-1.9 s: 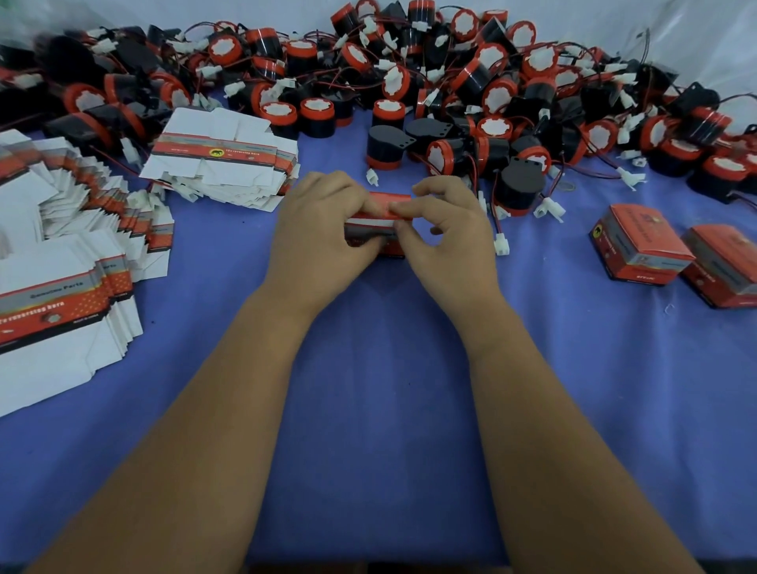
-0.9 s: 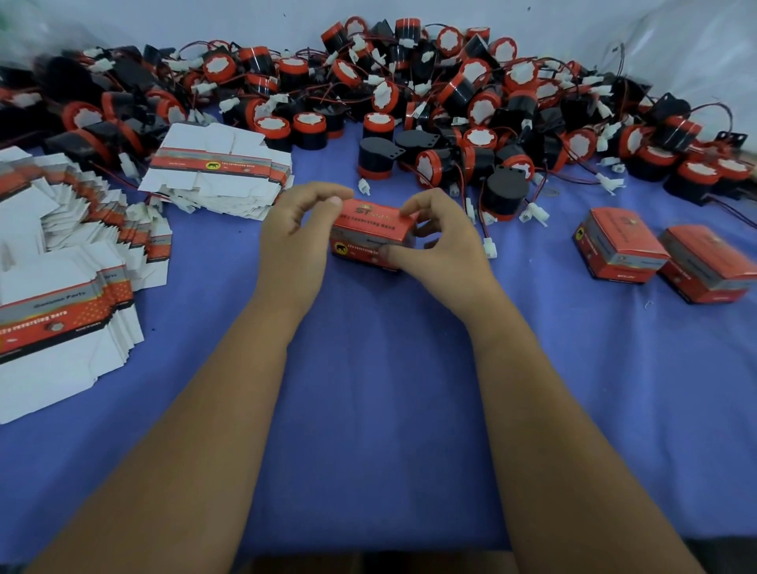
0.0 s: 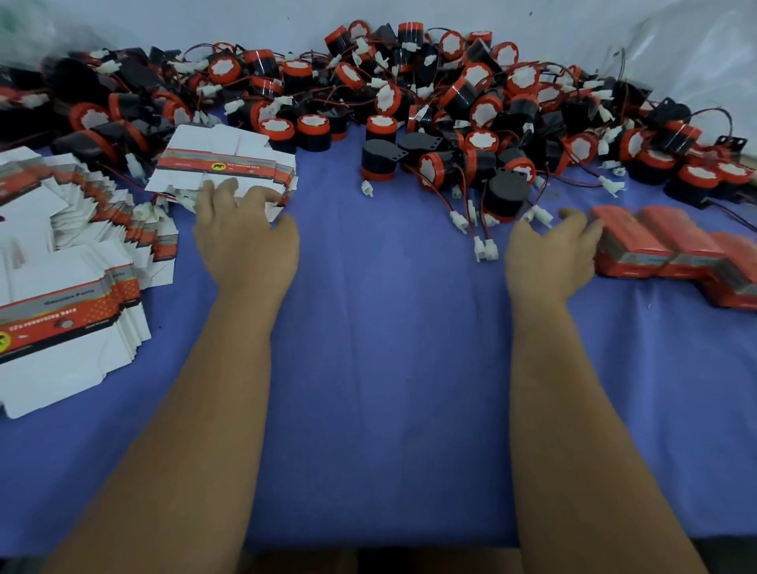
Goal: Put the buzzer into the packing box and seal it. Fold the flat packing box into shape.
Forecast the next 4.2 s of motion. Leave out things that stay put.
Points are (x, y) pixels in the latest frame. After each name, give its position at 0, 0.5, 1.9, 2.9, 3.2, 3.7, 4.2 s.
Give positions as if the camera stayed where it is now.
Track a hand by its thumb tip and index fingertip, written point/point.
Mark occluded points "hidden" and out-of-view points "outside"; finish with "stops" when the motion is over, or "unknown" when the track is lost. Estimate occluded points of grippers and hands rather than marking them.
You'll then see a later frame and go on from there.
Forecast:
red and white folding box: (219, 168) (311, 225) (371, 194) (386, 207) (347, 219) (369, 202) (374, 201)
left hand: (273, 214)/(268, 191) (312, 227)/(286, 182) (390, 235)/(340, 167) (366, 189)/(360, 162) (309, 162)/(335, 184) (320, 148)/(360, 154) (358, 174)/(351, 152)
right hand: (531, 223)/(561, 214) (385, 247)/(387, 216) (380, 219)/(368, 199) (392, 232)/(421, 170) (348, 260)/(371, 186) (375, 228)/(403, 163) (383, 202)/(387, 175)

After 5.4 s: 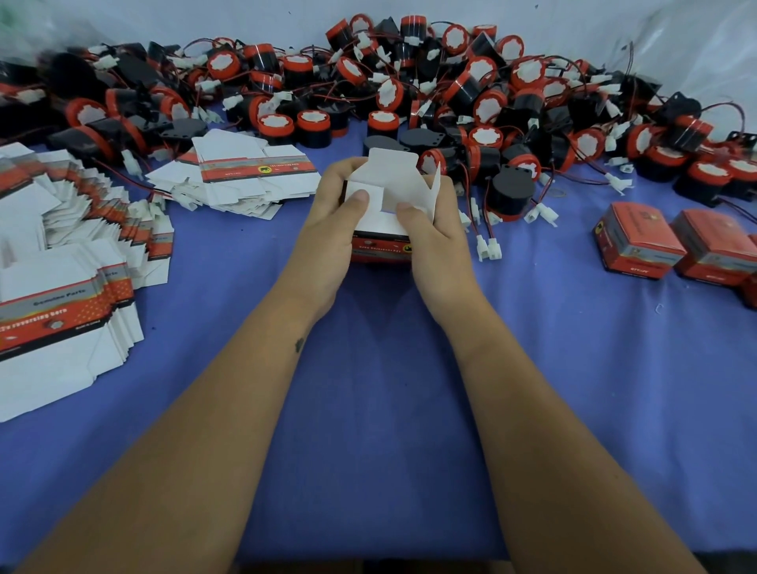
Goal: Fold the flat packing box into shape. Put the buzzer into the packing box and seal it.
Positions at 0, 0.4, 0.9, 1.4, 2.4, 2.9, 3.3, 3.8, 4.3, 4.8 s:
red and white folding box: (386, 213) (383, 214) (380, 214) (377, 226) (379, 221) (375, 222) (381, 212) (359, 200) (321, 175) (309, 169)
black and red wired buzzer: (381, 142) (381, 142) (381, 142) (381, 142) (381, 142) (381, 142) (381, 142) (381, 142) (395, 175) (382, 196)
left hand: (365, 194)/(376, 158) (354, 189)/(366, 162) (346, 187)/(352, 152) (352, 192)/(370, 192) (347, 177)/(373, 162) (336, 173)/(357, 152) (388, 215)/(356, 177) (374, 235)/(331, 190) (351, 204)/(297, 183) (341, 193)/(291, 180)
right hand: (400, 204)/(401, 185) (406, 194)/(390, 167) (398, 208)/(395, 159) (390, 202)/(384, 201) (408, 191)/(387, 176) (407, 190)/(384, 182) (433, 204)/(419, 204) (438, 238)/(444, 226) (411, 226)/(414, 239) (402, 238)/(410, 251)

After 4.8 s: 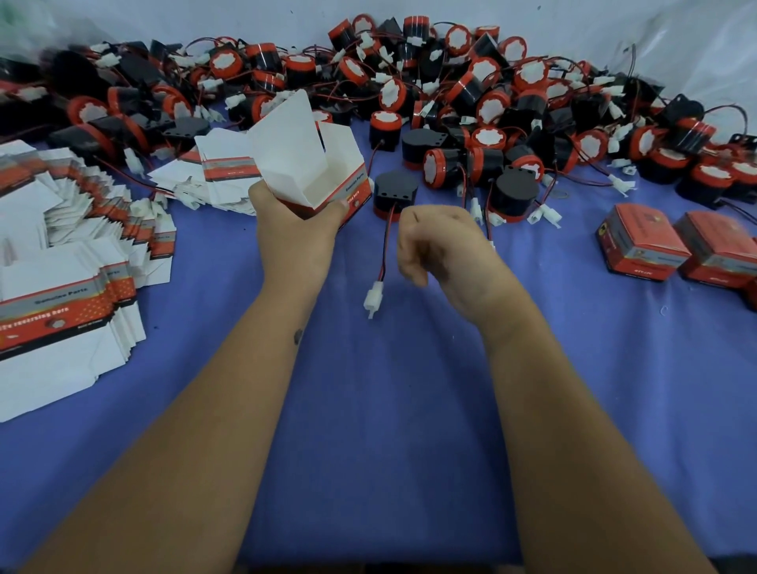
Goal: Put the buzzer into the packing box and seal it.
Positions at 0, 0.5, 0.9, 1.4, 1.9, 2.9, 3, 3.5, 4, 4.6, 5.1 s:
red and white folding box: (312, 168) (369, 181) (340, 169) (335, 161) (314, 159) (360, 204) (383, 214) (346, 202) (373, 208) (405, 238) (391, 239)
black and red wired buzzer: (394, 194) (380, 217) (373, 228) (370, 225) (363, 231) (398, 189) (386, 205) (340, 210) (367, 220) (394, 243) (398, 239)
left hand: (345, 192)/(294, 180) (350, 178)/(374, 177) (323, 167)/(341, 159) (311, 160)/(338, 153) (289, 160)/(324, 157) (393, 236)/(354, 189) (393, 252)/(370, 193) (375, 219)/(321, 180) (394, 241)/(357, 182) (396, 271)/(392, 205) (387, 232)/(387, 199)
right hand: (406, 238)/(415, 251) (428, 191)/(411, 189) (419, 233)/(398, 234) (400, 205)/(394, 222) (422, 245)/(392, 229) (396, 217)/(411, 162) (385, 232)/(399, 178) (426, 212)/(424, 199) (415, 201)/(409, 216) (427, 197)/(426, 198) (402, 231)/(416, 253)

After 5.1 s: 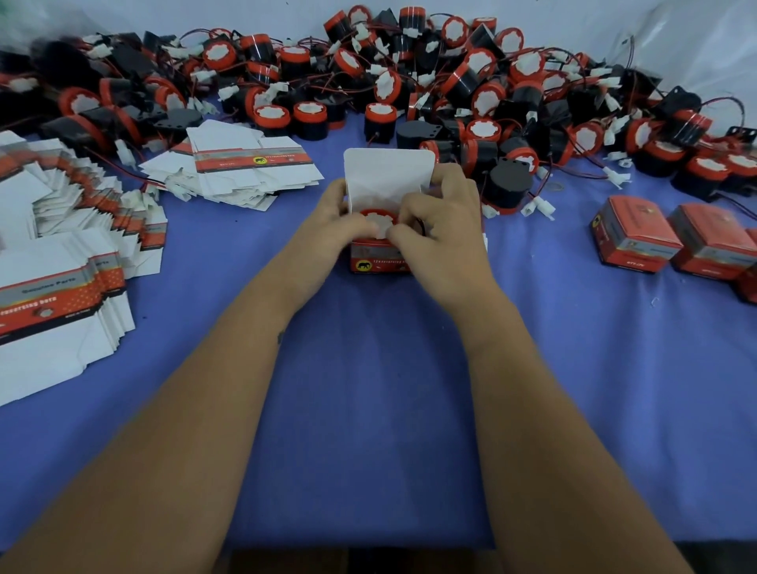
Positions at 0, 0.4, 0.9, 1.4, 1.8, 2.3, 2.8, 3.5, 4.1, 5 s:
left hand: (378, 223)/(379, 190) (359, 194)/(385, 190) (341, 193)/(370, 198) (359, 214)/(375, 187) (375, 217)/(372, 192) (381, 215)/(374, 185) (352, 221)/(364, 205) (367, 241)/(376, 203) (344, 213)/(353, 192) (340, 213)/(346, 202)
right hand: (393, 223)/(407, 244) (411, 213)/(443, 185) (391, 214)/(385, 230) (395, 212)/(393, 202) (392, 218)/(391, 201) (400, 219)/(392, 202) (413, 228)/(394, 216) (382, 239)/(394, 203) (399, 219)/(390, 195) (403, 221)/(403, 203)

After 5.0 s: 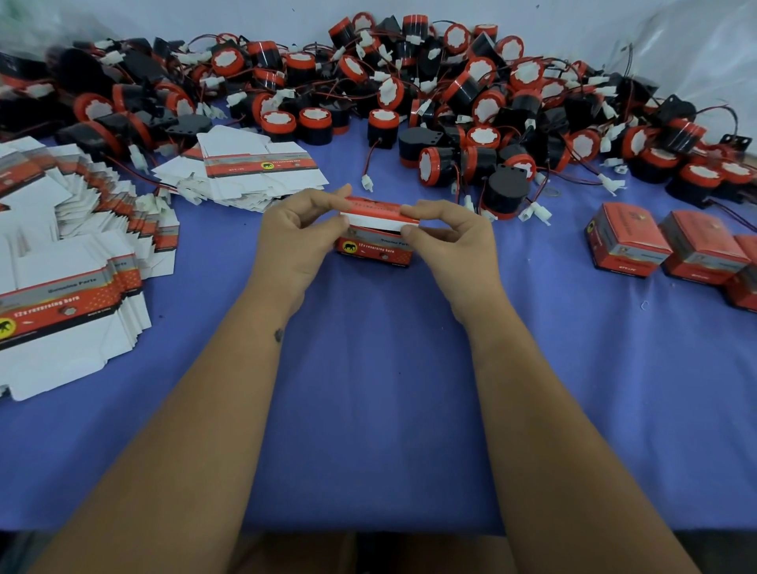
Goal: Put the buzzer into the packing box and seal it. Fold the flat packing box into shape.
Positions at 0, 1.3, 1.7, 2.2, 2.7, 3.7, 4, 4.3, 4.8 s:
red packing box: (628, 240) (628, 240) (628, 240) (628, 240) (628, 240) (684, 227) stops
red packing box: (703, 246) (703, 246) (703, 246) (703, 246) (703, 246) (745, 243) (718, 243) stops
red packing box: (743, 276) (743, 276) (743, 276) (743, 276) (743, 276) outside hidden hidden hidden
red and white folding box: (377, 231) (383, 236) (385, 235) (383, 232) (382, 228) (630, 233) (624, 234) stops
red and white folding box: (259, 163) (259, 163) (259, 163) (259, 163) (259, 163) (259, 163) (259, 163) (263, 168) (347, 219)
left hand: (345, 218)/(351, 208) (358, 227)/(360, 220) (364, 240)/(365, 217) (367, 237)/(372, 216) (366, 223)/(370, 227) (375, 246)/(389, 245) (359, 230)/(355, 201) (325, 212)/(304, 188) (361, 245)/(378, 211)
right hand: (405, 226)/(405, 210) (409, 228)/(405, 210) (410, 227)/(405, 208) (415, 219)/(401, 206) (388, 236)/(382, 202) (522, 229)/(549, 219) (393, 241)/(405, 211) (391, 243)/(390, 223) (377, 250)/(388, 203)

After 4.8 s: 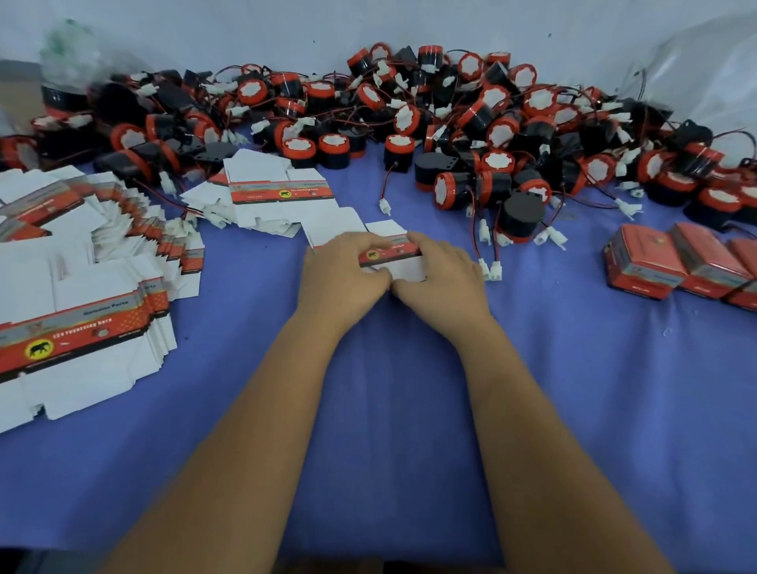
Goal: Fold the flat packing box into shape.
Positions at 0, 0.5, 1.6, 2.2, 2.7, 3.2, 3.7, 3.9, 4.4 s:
red and white folding box: (367, 246) (369, 248) (357, 244) (402, 232) (403, 247) (398, 250) (400, 263) (398, 265) (397, 248)
left hand: (379, 269)/(395, 237) (392, 265)/(379, 231) (314, 209)/(336, 204) (377, 219)/(376, 183) (375, 214)/(390, 188) (370, 230)/(384, 194) (376, 243)/(389, 225) (379, 250)/(389, 221) (366, 217)/(376, 206)
right hand: (394, 275)/(405, 228) (413, 254)/(414, 263) (357, 277)/(388, 200) (416, 217)/(415, 204) (415, 240)/(418, 220) (418, 241)/(409, 213) (409, 244)/(411, 223) (407, 255)/(413, 221) (426, 214)/(402, 219)

